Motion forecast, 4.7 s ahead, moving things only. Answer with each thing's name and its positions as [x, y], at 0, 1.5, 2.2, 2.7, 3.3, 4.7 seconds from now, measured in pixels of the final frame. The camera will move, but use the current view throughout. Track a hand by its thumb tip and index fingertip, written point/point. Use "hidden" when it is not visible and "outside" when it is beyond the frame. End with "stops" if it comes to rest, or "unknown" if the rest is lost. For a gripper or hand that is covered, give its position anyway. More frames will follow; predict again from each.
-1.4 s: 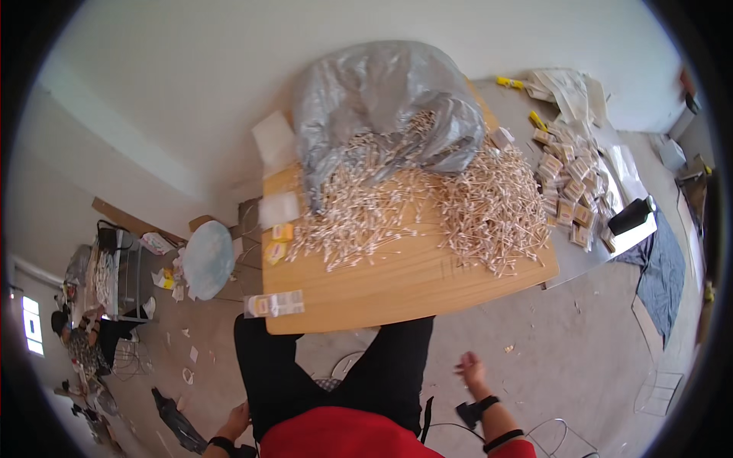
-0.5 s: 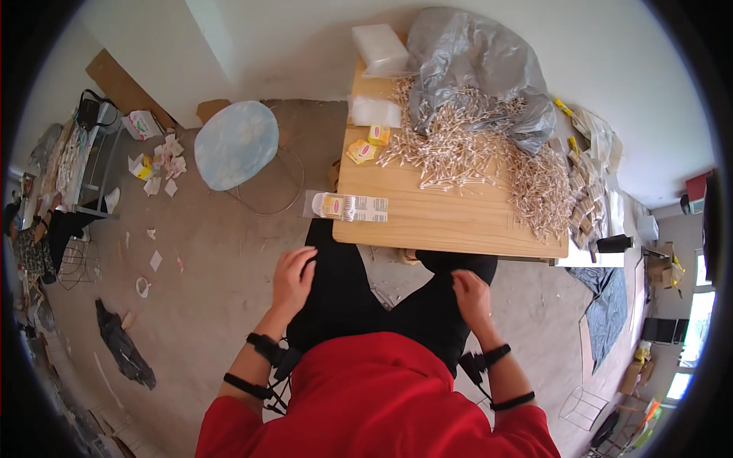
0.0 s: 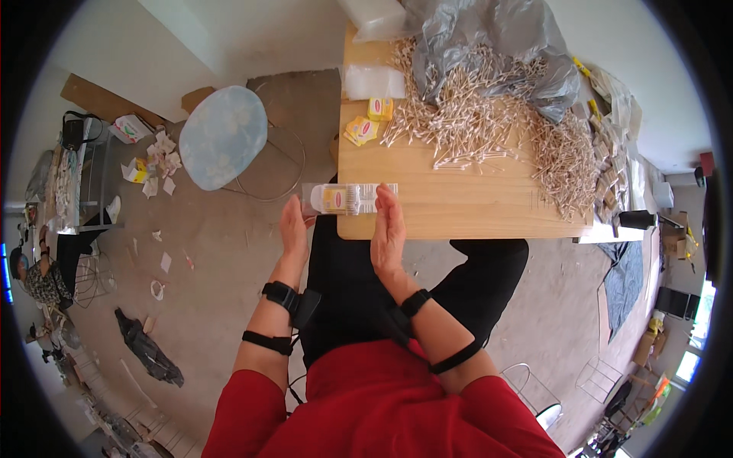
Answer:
left hand: [293, 199]/[299, 198] [316, 192]/[321, 204] [287, 251]/[292, 247] [315, 202]/[322, 199] [352, 153]/[362, 124] [339, 126]/[335, 126]
right hand: [379, 207]/[377, 190] [369, 197]/[369, 180] [400, 93]/[404, 95] [372, 118]/[401, 106] [377, 155]/[383, 141] [401, 219]/[402, 216]

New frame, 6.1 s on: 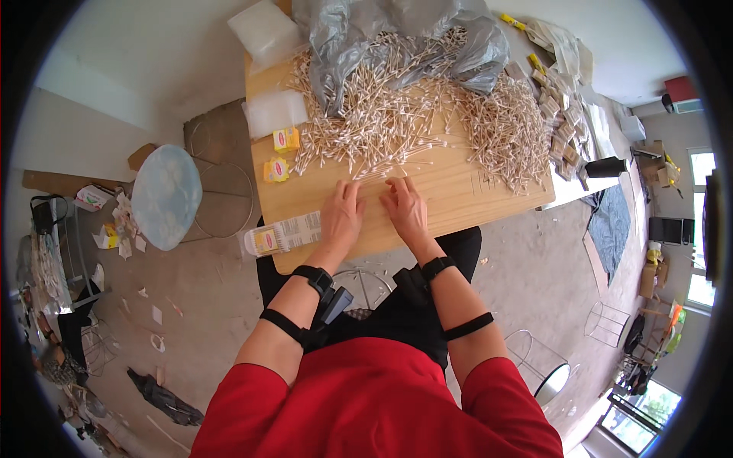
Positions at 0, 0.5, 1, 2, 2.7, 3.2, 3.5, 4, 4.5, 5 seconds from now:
right hand: [384, 194]/[388, 188] outside outside unknown

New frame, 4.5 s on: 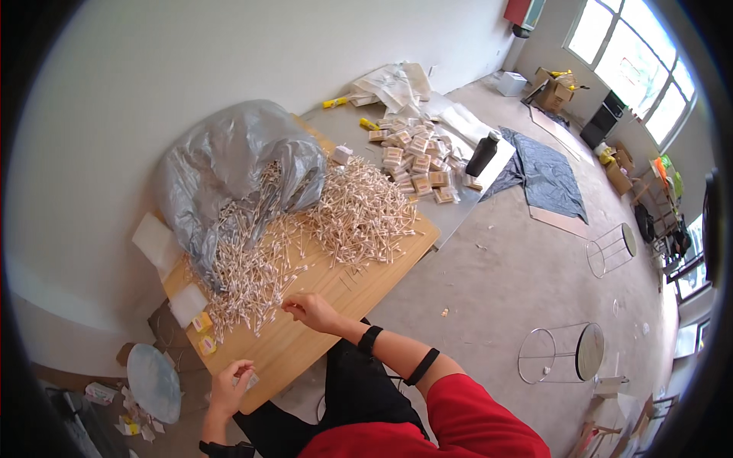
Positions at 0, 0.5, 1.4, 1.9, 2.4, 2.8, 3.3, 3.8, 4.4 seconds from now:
large grey plastic bag: [235, 166] [235, 166] [222, 152] [205, 142] [207, 141] [209, 148] [207, 148] [204, 156] [199, 158]
heap of wooden cotton swabs: [250, 269] [250, 269] [250, 269] [250, 269] [250, 269] [241, 232] [219, 226] [165, 166] [165, 166]
left hand: [249, 372]/[250, 365] [188, 303]/[183, 284] [156, 167]/[155, 157] [159, 175]/[160, 164] [156, 177]/[156, 166] [159, 183]/[165, 167] [172, 189]/[174, 169] [181, 197]/[182, 182] [177, 197]/[178, 182]
right hand: [288, 306]/[284, 303] [263, 207]/[265, 205] [228, 169]/[221, 153] [245, 138]/[243, 124] [251, 133]/[245, 119] [246, 192]/[223, 177] [226, 211]/[225, 197] [219, 190]/[214, 179] [208, 201]/[202, 187]

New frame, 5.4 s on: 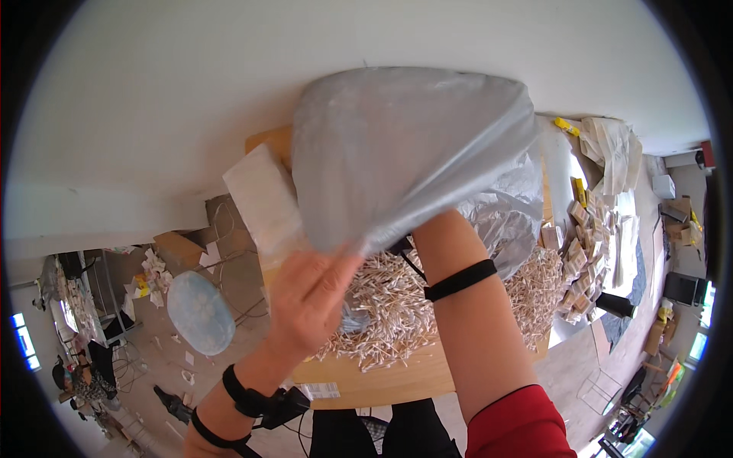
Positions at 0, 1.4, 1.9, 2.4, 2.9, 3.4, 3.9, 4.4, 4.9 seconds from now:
large grey plastic bag: [412, 151] [418, 168] [431, 157] [419, 159] [426, 153] stops
heap of wooden cotton swabs: [384, 303] [404, 316] [385, 290] [386, 287] [393, 306] [390, 315] [382, 316] stops
left hand: [344, 277]/[359, 251] [327, 308]/[343, 283] [338, 287]/[347, 268] [327, 288]/[330, 263] [364, 356]/[358, 330] [369, 334]/[365, 319] [309, 394]/[297, 380] [308, 403]/[304, 389] [365, 336]/[326, 303]
right hand: [380, 146]/[379, 115] [400, 325]/[398, 282] [393, 182]/[398, 164] [423, 199]/[421, 182] [425, 306]/[423, 283] [407, 327]/[411, 315] [425, 356]/[428, 344] [425, 373]/[410, 369] [393, 313]/[450, 275]

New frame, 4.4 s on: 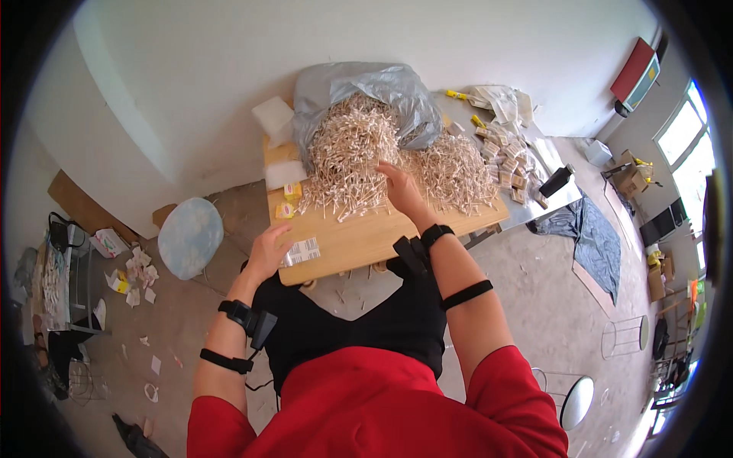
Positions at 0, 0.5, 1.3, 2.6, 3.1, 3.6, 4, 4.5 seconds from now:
heap of wooden cotton swabs: [349, 155] [349, 155] [358, 159] [360, 162] stops
left hand: [290, 243]/[288, 227] [340, 176]/[312, 158] [332, 193]/[334, 170] [350, 212]/[354, 190] [349, 214]/[354, 192] [345, 214]/[348, 191] [330, 223]/[336, 198] [339, 291]/[349, 270]
right hand: [389, 178]/[374, 167] [356, 147]/[380, 109] [391, 184]/[398, 152] [404, 192]/[403, 171] [424, 174]/[419, 169] [420, 193]/[416, 184] [406, 228]/[404, 216] [396, 245]/[394, 238]

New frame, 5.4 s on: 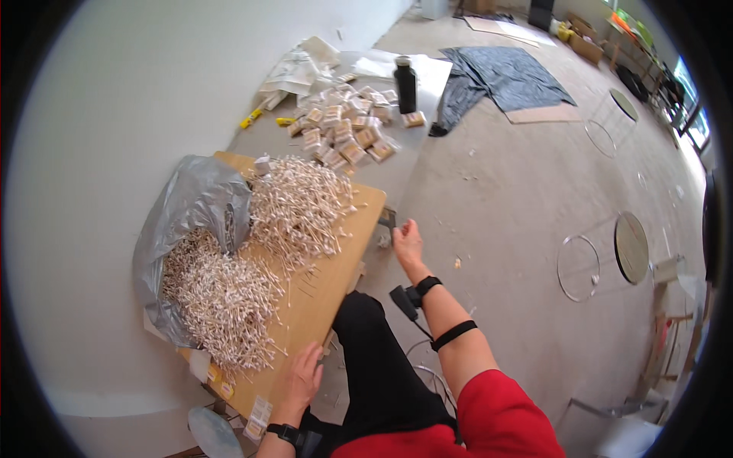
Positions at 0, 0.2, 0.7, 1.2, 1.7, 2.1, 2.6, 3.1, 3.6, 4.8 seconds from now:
pile of packaged cotton swab packets: [347, 124] [347, 124] [347, 124] [347, 124] [347, 124] [347, 124] [340, 126] [327, 128] stops
right hand: [394, 227]/[406, 218] [410, 198]/[426, 198] [393, 188]/[416, 185] [395, 193]/[420, 189] [398, 192]/[420, 187] [361, 164]/[345, 151] [355, 143]/[348, 133] [293, 257]/[273, 236] [293, 245]/[277, 237] [290, 358]/[285, 352]

